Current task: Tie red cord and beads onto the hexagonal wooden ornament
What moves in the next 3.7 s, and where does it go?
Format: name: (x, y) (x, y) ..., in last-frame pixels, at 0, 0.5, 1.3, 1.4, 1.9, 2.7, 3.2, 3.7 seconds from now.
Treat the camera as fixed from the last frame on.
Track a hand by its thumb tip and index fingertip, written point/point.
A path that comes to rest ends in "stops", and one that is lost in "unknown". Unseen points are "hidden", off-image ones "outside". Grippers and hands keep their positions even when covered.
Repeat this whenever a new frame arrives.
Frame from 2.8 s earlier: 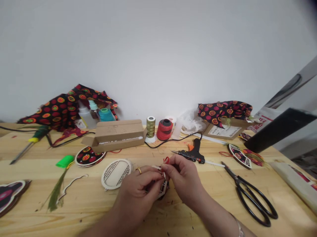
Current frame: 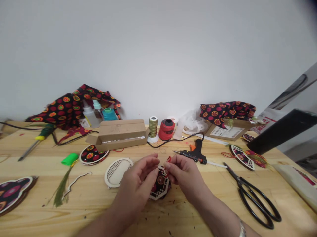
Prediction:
hexagonal wooden lattice ornament: (159, 183) (159, 185) (158, 187) (158, 187) (159, 188) (157, 183) (153, 186) (157, 183)
red cord with beads: (168, 161) (167, 163) (164, 163) (164, 163) (163, 164) (157, 162) stops
left hand: (158, 170)/(161, 163) (163, 172)/(167, 167) (165, 172)/(169, 177) (165, 172)/(169, 179) (164, 173)/(166, 182) (159, 163)/(160, 170) (159, 164)/(159, 172) (159, 164)/(159, 169)
right hand: (164, 162)/(168, 169) (161, 166)/(165, 169) (160, 167)/(166, 170) (161, 168)/(166, 170) (161, 168)/(166, 171) (164, 167)/(162, 170) (162, 184)/(156, 179) (167, 169)/(163, 176)

